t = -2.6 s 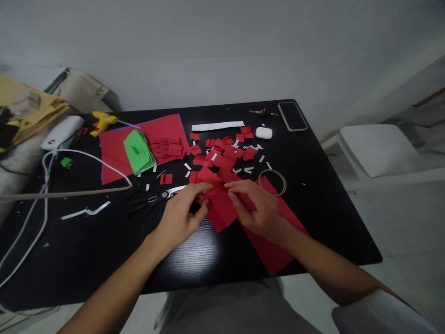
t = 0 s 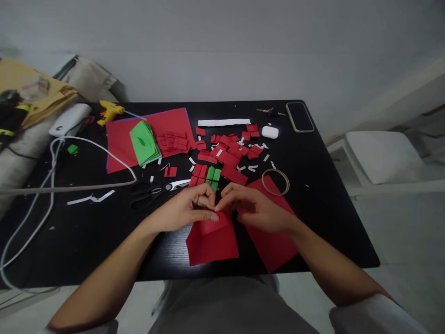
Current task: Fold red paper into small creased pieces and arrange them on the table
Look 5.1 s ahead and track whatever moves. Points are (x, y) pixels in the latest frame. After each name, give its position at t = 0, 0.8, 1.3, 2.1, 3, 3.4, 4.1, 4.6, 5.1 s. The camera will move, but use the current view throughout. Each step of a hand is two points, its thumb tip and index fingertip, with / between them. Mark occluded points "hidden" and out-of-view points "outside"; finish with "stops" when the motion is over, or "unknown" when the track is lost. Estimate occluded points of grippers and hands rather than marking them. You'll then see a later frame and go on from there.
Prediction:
creased red paper sheet: (212, 236) (213, 253) (216, 250) (212, 242) (214, 237) (215, 241) (213, 242) (206, 235) (207, 240)
left hand: (222, 216)/(211, 208) (222, 229)/(214, 220) (209, 226)/(213, 219) (207, 215)/(213, 215) (213, 209)/(215, 213) (214, 214)/(215, 219) (217, 217)/(214, 222) (214, 211)/(214, 213) (217, 217)/(214, 216)
right hand: (239, 216)/(218, 212) (232, 248)/(226, 234) (231, 243)/(225, 232) (227, 219)/(220, 223) (228, 218)/(219, 219) (225, 223)/(224, 223) (223, 223)/(219, 220) (223, 216)/(220, 204) (220, 219)/(216, 208)

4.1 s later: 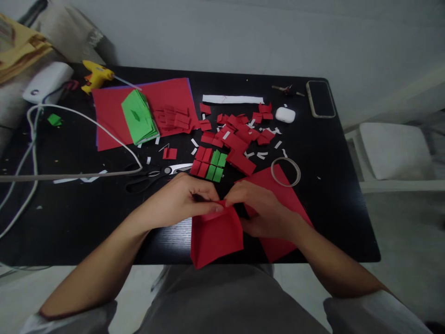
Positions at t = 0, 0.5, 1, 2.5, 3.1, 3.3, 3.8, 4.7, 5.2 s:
creased red paper sheet: (216, 233) (209, 227) (211, 232) (220, 232) (221, 239) (223, 238) (223, 234) (227, 182) (228, 189)
left hand: (222, 207)/(218, 212) (219, 200)/(218, 202) (221, 207)/(218, 205) (220, 204)/(220, 208) (221, 212)/(220, 216) (218, 209)/(219, 216) (211, 201)/(217, 209) (215, 186)/(205, 178) (210, 191)/(205, 185)
right hand: (228, 213)/(224, 210) (229, 206)/(227, 193) (226, 209)/(222, 198) (230, 216)/(226, 211) (229, 220)/(227, 223) (230, 218)/(228, 221) (231, 217)/(228, 219) (235, 197)/(245, 183) (234, 201)/(241, 196)

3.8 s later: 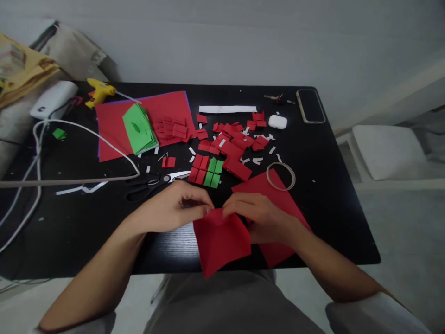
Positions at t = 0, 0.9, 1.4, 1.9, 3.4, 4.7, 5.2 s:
creased red paper sheet: (221, 240) (223, 188) (225, 195) (224, 182) (222, 188) (212, 207) (209, 204)
left hand: (208, 208)/(215, 215) (212, 193)/(203, 185) (207, 198)/(202, 192) (213, 190)/(200, 178) (219, 184)/(205, 191) (216, 193)/(215, 192) (220, 197)/(215, 194)
right hand: (228, 222)/(225, 224) (232, 203)/(240, 189) (231, 207)/(237, 202) (230, 195)/(241, 174) (228, 187)/(231, 180) (229, 191)/(232, 189) (230, 193)/(235, 190)

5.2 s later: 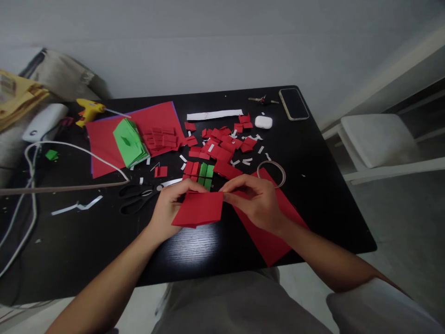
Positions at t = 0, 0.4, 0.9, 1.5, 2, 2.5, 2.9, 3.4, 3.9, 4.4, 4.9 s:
creased red paper sheet: (200, 209) (199, 201) (206, 199) (209, 193) (208, 197) (206, 201) (206, 203) (213, 199) (216, 201) (218, 197) (219, 194)
left hand: (211, 201)/(206, 198) (212, 198)/(205, 195) (211, 198)/(205, 195) (211, 191)/(206, 184) (211, 193)/(206, 189) (215, 199)/(212, 196) (216, 201)/(213, 200) (214, 198)/(211, 198) (212, 200)/(205, 203) (214, 198)/(204, 203) (209, 195)/(205, 200)
right hand: (218, 196)/(224, 193) (222, 187)/(219, 185) (217, 192)/(221, 191) (219, 190)/(221, 183) (219, 192)/(220, 186) (217, 196)/(217, 191) (216, 198)/(216, 194) (216, 199)/(219, 190) (215, 204)/(217, 192) (218, 198)/(220, 187) (220, 193)/(222, 183)

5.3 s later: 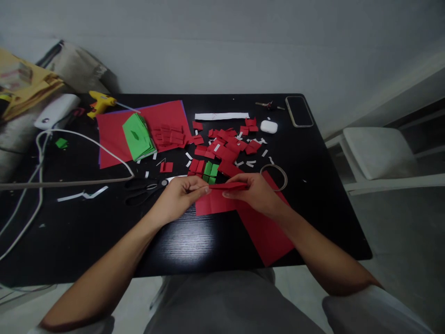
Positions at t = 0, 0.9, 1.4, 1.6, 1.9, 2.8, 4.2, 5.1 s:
creased red paper sheet: (220, 196) (220, 195) (218, 203) (219, 203) (218, 207) (216, 206) (227, 194) (226, 196)
left hand: (216, 192)/(209, 194) (209, 185)/(205, 160) (209, 186)/(214, 171) (209, 186)/(214, 176) (203, 186)/(207, 184) (203, 191)/(205, 195) (213, 190)/(209, 191) (216, 191)/(207, 194)
right hand: (221, 196)/(222, 187) (219, 200)/(220, 199) (219, 192)/(218, 200) (219, 191)/(218, 200) (217, 198)/(230, 212) (216, 206)/(210, 199) (217, 195)/(220, 186) (218, 190)/(224, 184)

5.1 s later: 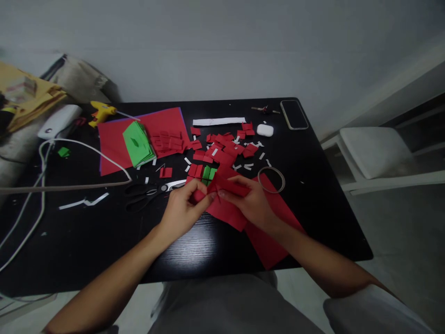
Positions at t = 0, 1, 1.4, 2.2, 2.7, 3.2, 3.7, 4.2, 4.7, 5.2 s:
creased red paper sheet: (225, 199) (219, 202) (220, 202) (222, 202) (223, 202) (224, 200) (221, 194) (218, 192) (218, 191) (214, 192)
left hand: (214, 194)/(206, 198) (211, 191)/(204, 190) (213, 192)/(204, 190) (213, 195)/(207, 191) (216, 199)/(212, 192) (216, 201)/(212, 193) (211, 190)/(203, 179) (208, 195)/(209, 183) (208, 196)/(206, 181) (207, 189)/(204, 180)
right hand: (217, 194)/(222, 187) (214, 202)/(218, 188) (215, 201)/(219, 188) (217, 193)/(220, 185) (218, 192)/(221, 183) (220, 192)/(221, 181) (224, 202)/(229, 190) (214, 207)/(209, 196) (213, 208)/(209, 198) (212, 210)/(208, 186)

